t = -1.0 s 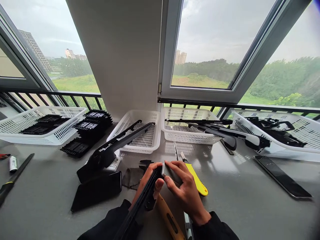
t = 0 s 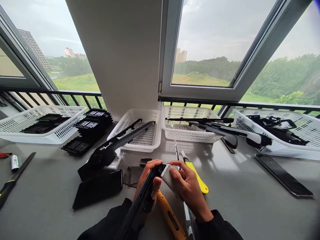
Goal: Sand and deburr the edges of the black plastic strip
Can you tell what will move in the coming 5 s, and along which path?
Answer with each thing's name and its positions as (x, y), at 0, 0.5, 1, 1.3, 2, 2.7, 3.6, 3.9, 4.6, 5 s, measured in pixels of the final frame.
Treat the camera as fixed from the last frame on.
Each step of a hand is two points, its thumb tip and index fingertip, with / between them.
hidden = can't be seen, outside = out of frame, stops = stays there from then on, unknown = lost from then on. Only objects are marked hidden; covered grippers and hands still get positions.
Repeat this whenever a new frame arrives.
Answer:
long black plastic strip: (140, 202) (138, 202) (139, 202) (144, 208) (146, 208) (146, 209) (157, 215) (156, 216) (144, 207) (145, 207)
grey-white sanding sponge: (169, 177) (167, 178) (174, 175) (174, 177) (177, 179) (172, 179) (185, 185) (186, 189) (172, 178) (173, 177)
left hand: (157, 180)/(160, 164) (155, 180)/(159, 165) (154, 178)/(158, 166) (163, 188)/(166, 169) (167, 192)/(170, 169) (167, 191)/(169, 168) (174, 205)/(180, 176) (174, 205)/(179, 175) (163, 187)/(165, 168) (164, 189)/(167, 171)
right hand: (170, 169)/(167, 170) (168, 170)/(172, 171) (171, 165)/(174, 169) (171, 166)/(174, 171) (172, 168)/(178, 175) (170, 169)/(174, 174) (176, 173)/(181, 180) (177, 177)/(182, 183) (170, 167)/(173, 172) (171, 165)/(175, 172)

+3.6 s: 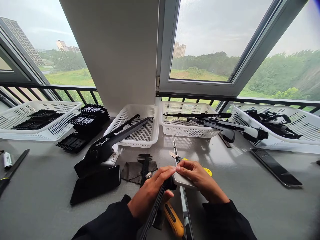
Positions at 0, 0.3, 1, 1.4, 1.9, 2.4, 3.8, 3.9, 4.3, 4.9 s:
long black plastic strip: (155, 208) (154, 209) (142, 201) (143, 201) (137, 202) (137, 202) (140, 203) (142, 203) (145, 203) (139, 202)
grey-white sanding sponge: (182, 179) (183, 183) (170, 173) (171, 172) (167, 175) (167, 174) (162, 169) (166, 168) (167, 169) (166, 174)
left hand: (172, 199)/(178, 170) (171, 198)/(177, 170) (160, 181)/(163, 163) (162, 183)/(165, 166) (159, 180)/(159, 171) (159, 180)/(158, 173) (162, 176)/(157, 164) (163, 178)/(158, 166) (167, 183)/(160, 165) (162, 177)/(158, 165)
right hand: (174, 167)/(179, 175) (175, 171)/(179, 177) (168, 162)/(171, 167) (169, 160)/(173, 166) (169, 161)/(169, 170) (168, 161)/(168, 168) (160, 173)/(156, 161) (162, 170)/(160, 158) (161, 170)/(161, 165) (162, 172)/(159, 165)

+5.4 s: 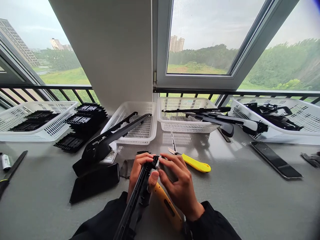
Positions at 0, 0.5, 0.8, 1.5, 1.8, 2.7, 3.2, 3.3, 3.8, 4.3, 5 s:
long black plastic strip: (134, 198) (134, 199) (138, 198) (136, 197) (133, 196) (138, 195) (137, 198) (134, 197) (140, 127) (148, 138) (141, 137)
left hand: (157, 172)/(153, 162) (156, 172)/(152, 161) (161, 177)/(156, 160) (160, 177)/(154, 159) (156, 173)/(151, 158) (155, 164)/(153, 155) (157, 168)/(153, 154) (154, 166)/(150, 156) (160, 171)/(161, 170) (162, 174)/(165, 162) (162, 171)/(164, 161)
right hand: (160, 168)/(157, 161) (162, 166)/(159, 159) (161, 168)/(156, 160) (162, 170)/(157, 160) (162, 168)/(157, 159) (163, 170)/(156, 157) (162, 170)/(155, 159) (163, 169)/(157, 160) (169, 164)/(167, 169) (164, 166)/(166, 174) (164, 164)/(166, 172)

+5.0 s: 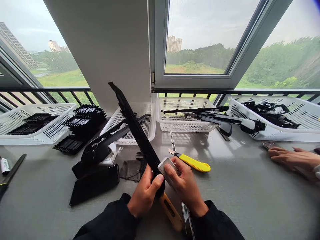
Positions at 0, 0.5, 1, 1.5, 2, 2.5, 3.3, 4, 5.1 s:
long black plastic strip: (141, 138) (159, 143) (165, 147) (161, 145) (164, 148) (159, 141) (165, 141) (169, 150) (163, 150)
grey-white sanding sponge: (169, 171) (173, 168) (172, 168) (170, 168) (172, 168) (171, 167) (173, 165) (174, 159) (173, 163)
left hand: (162, 172)/(164, 161) (173, 189)/(178, 171) (174, 192)/(177, 167) (174, 189)/(175, 165) (177, 196)/(180, 172) (174, 187)/(172, 173) (173, 187)/(160, 155) (178, 192)/(164, 160) (170, 183)/(159, 158)
right hand: (164, 164)/(166, 172) (171, 158)/(170, 166) (172, 157)/(170, 166) (171, 157)/(169, 166) (173, 155)/(171, 164) (174, 155)/(172, 165) (175, 156)/(172, 161) (175, 156)/(173, 162) (173, 159)/(168, 164)

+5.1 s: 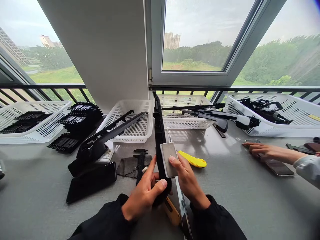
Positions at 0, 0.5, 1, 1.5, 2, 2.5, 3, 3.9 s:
long black plastic strip: (160, 147) (162, 147) (163, 147) (167, 150) (169, 150) (165, 147) (170, 150) (165, 147)
grey-white sanding sponge: (170, 159) (173, 159) (171, 159) (172, 157) (174, 158) (177, 157) stops
left hand: (167, 178)/(156, 155) (165, 177)/(157, 153) (167, 179)/(158, 153) (174, 188)/(164, 157) (173, 186)/(165, 157) (169, 182)/(161, 155) (173, 186)/(166, 157) (171, 182)/(163, 155)
right hand: (170, 155)/(165, 160) (172, 155)/(167, 161) (170, 156)/(167, 162) (172, 154)/(168, 159) (173, 154)/(170, 161) (175, 153)/(172, 161) stops

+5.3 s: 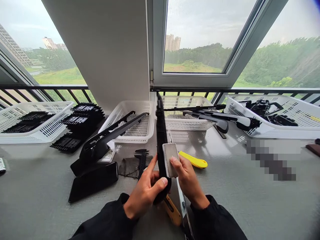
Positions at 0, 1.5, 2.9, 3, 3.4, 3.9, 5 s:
long black plastic strip: (162, 147) (145, 140) (166, 147) (161, 146) (163, 147) (165, 148) (163, 146)
grey-white sanding sponge: (171, 159) (164, 167) (176, 157) (171, 160) (171, 161) (170, 160) (169, 162)
left hand: (166, 174)/(155, 152) (159, 167)/(148, 149) (170, 179)/(162, 155) (168, 175)/(159, 154) (170, 177)/(163, 155) (170, 177)/(163, 155) (169, 175)/(161, 153)
right hand: (170, 157)/(169, 167) (164, 163)/(167, 174) (175, 155)/(173, 165) (172, 156)/(170, 167) (170, 157)/(169, 168) (170, 157)/(171, 169) (169, 158)/(171, 170)

